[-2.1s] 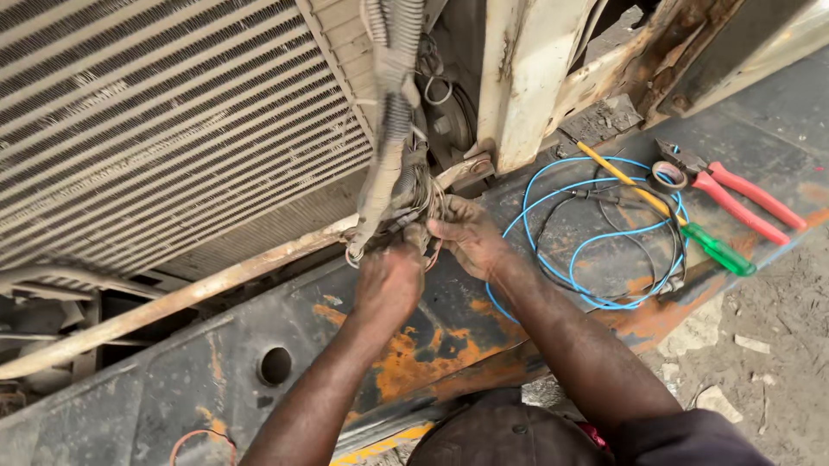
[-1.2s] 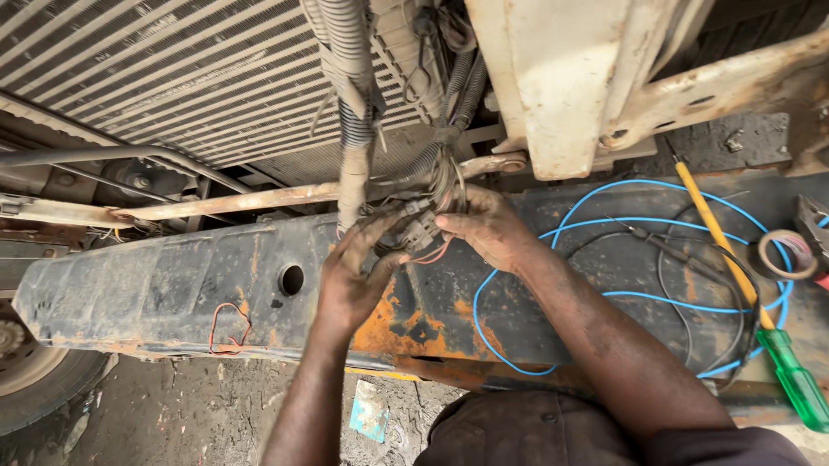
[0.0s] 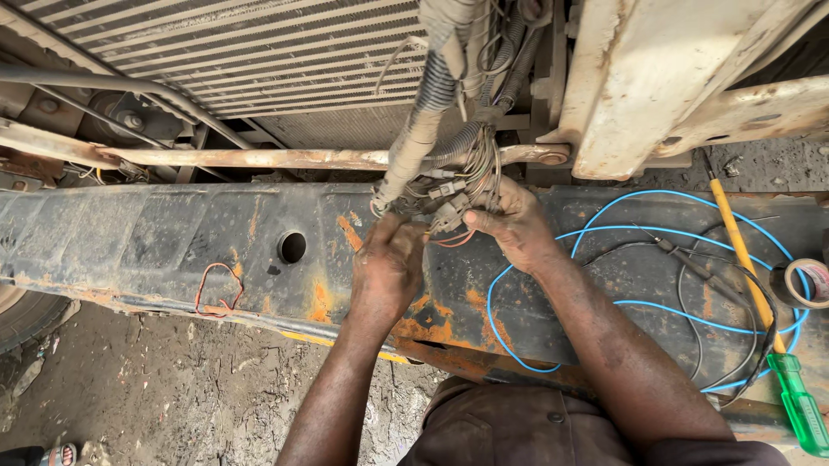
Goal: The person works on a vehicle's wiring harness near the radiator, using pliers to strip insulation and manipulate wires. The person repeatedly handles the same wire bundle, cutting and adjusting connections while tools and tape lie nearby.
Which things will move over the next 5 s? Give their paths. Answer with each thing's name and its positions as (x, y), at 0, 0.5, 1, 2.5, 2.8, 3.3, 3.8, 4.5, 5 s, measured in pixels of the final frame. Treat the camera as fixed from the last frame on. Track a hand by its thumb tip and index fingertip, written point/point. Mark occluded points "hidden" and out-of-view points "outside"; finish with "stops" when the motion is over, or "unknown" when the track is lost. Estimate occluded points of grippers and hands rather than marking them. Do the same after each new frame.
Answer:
wiring harness bundle with connectors: (447, 201) (438, 203) (440, 203) (467, 203) (462, 200) (474, 189) (481, 191) (477, 186) (481, 180)
left hand: (424, 234)/(424, 230) (414, 222)/(407, 221) (417, 223)/(418, 226) (457, 228)/(444, 209) (451, 215)/(421, 186) (421, 187)/(422, 188) (468, 224)/(464, 205) (491, 220)/(482, 204) (453, 174)/(478, 194)
right hand: (467, 217)/(465, 182) (455, 218)/(450, 186) (460, 216)/(452, 184) (484, 229)/(470, 201) (480, 227)/(475, 205) (490, 223)/(491, 186) (499, 204)/(481, 170) (503, 193)/(482, 168) (496, 194)/(490, 161)

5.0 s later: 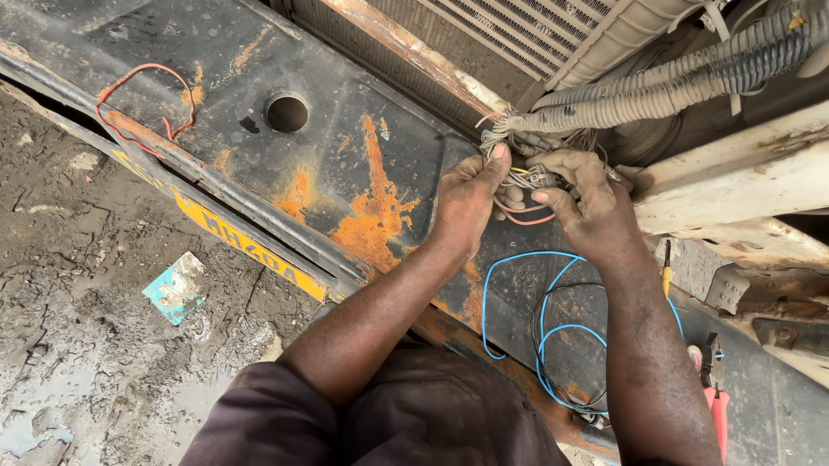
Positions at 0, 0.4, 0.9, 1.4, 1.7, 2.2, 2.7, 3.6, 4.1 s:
wiring harness bundle with connectors: (525, 171) (528, 170) (525, 161) (535, 169) (542, 175) (536, 166) (524, 160) (504, 166) (496, 166)
left hand: (503, 150)/(507, 181) (505, 174)/(514, 186) (537, 172)/(513, 180) (508, 148)/(508, 189) (514, 190)/(525, 155) (511, 168)/(513, 157) (494, 190)/(526, 163) (505, 159)/(500, 155) (497, 165)/(500, 157)
right hand: (533, 192)/(548, 161) (547, 179)/(541, 166) (553, 154)/(541, 161) (561, 141)/(551, 150) (551, 138)/(557, 155) (595, 183)/(605, 176) (535, 180)/(522, 175) (524, 160)/(502, 158) (540, 154)/(503, 175)

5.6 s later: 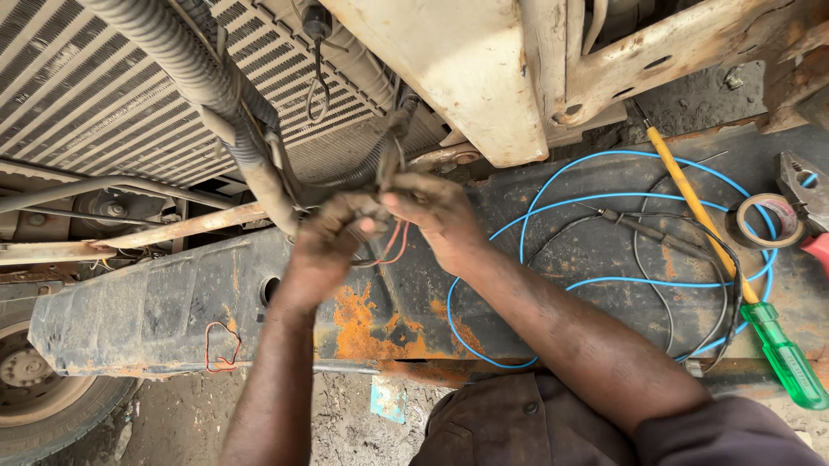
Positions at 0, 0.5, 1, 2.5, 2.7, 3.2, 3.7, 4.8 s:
wiring harness bundle with connectors: (383, 201) (379, 228) (385, 224) (385, 207) (382, 211) (382, 209) (385, 209) (372, 217)
left hand: (375, 220)/(386, 206) (372, 262)/(379, 236) (389, 267)/(393, 234) (371, 249)/(377, 229) (366, 250)/(374, 230) (364, 247)/(365, 242) (393, 238)/(363, 229) (370, 206)/(373, 209)
right hand: (383, 197)/(382, 189) (392, 237)/(388, 226) (408, 216)/(407, 213) (436, 175)/(427, 173) (432, 185)/(429, 177) (425, 177)/(427, 177) (428, 180)/(420, 177) (403, 204)/(392, 200)

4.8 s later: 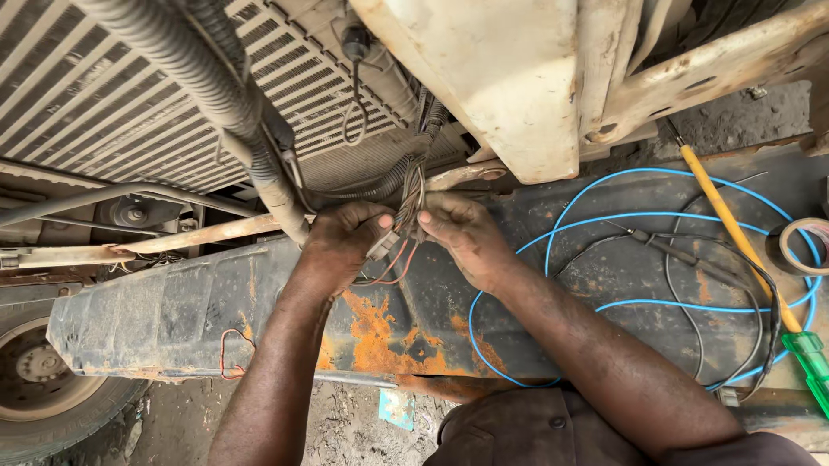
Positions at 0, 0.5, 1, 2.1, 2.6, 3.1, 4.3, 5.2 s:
left hand: (391, 218)/(394, 220) (390, 227)/(392, 225) (414, 239)/(403, 223) (480, 318)/(482, 315) (469, 301)/(467, 294) (451, 299)/(447, 292) (457, 297)/(454, 291) (454, 292)/(450, 286)
right hand: (425, 217)/(413, 212) (407, 224)/(404, 214) (419, 223)/(417, 209) outside outside outside outside outside

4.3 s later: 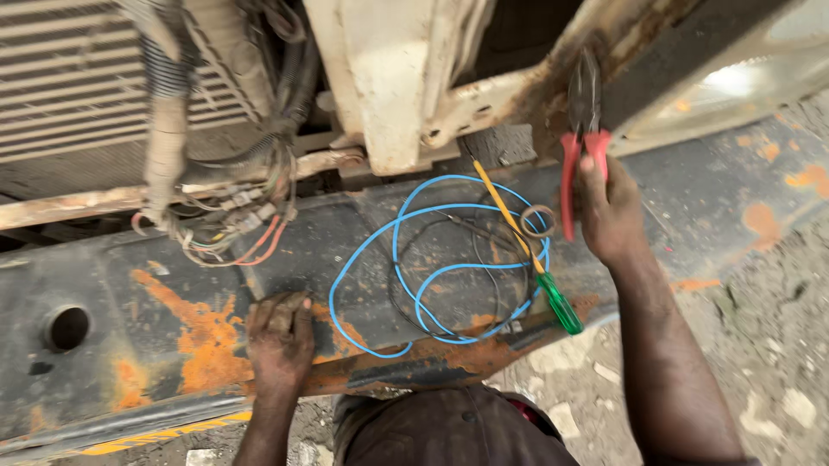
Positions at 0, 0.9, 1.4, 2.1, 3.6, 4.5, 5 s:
red-handled pliers: (586, 145) (578, 217) stops
left hand: (307, 301)/(304, 296) (305, 295)/(301, 290) (304, 293)/(300, 287) (303, 297)/(298, 292) (269, 227)/(282, 223) (230, 248)/(252, 237) (226, 247)/(249, 237)
right hand: (585, 157)/(576, 176) (560, 271)/(574, 263) (576, 271)/(569, 268) (582, 271)/(574, 274) (304, 207)/(290, 193) (296, 204)/(274, 194) (293, 205)/(278, 193)

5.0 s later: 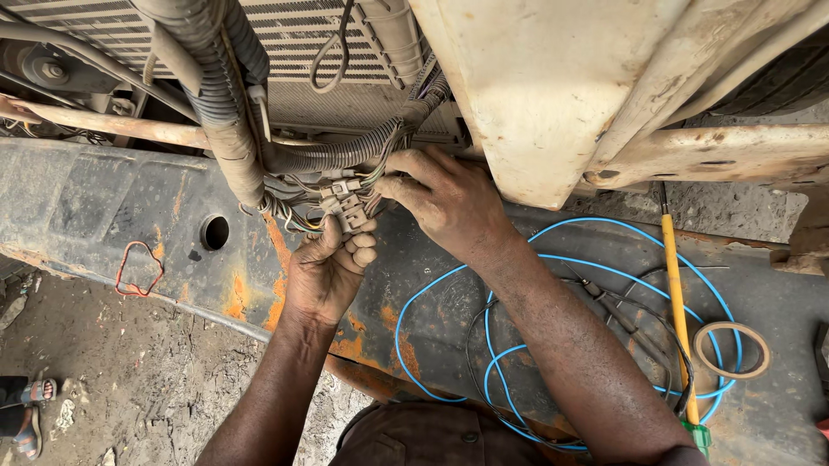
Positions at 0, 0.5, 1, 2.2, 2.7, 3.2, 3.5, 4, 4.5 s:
wiring harness bundle with connectors: (343, 201) (355, 198) (386, 187) (395, 177) (397, 178) (389, 178) (391, 175) (379, 186) (378, 174)
left hand: (327, 216)/(354, 209) (373, 220)/(383, 214) (401, 216)/(410, 218) (383, 207)/(375, 199) (372, 219)/(382, 202) (358, 224)/(344, 194) (365, 212)/(358, 191) (346, 213)/(342, 210) (393, 182)/(377, 180)
right hand: (398, 196)/(382, 182) (403, 219)/(387, 193) (412, 197)/(407, 184) (425, 191)/(425, 172) (427, 193)/(427, 172) (431, 182)/(430, 167) (423, 178)/(420, 162) (416, 194)/(411, 166) (424, 165)/(408, 152)

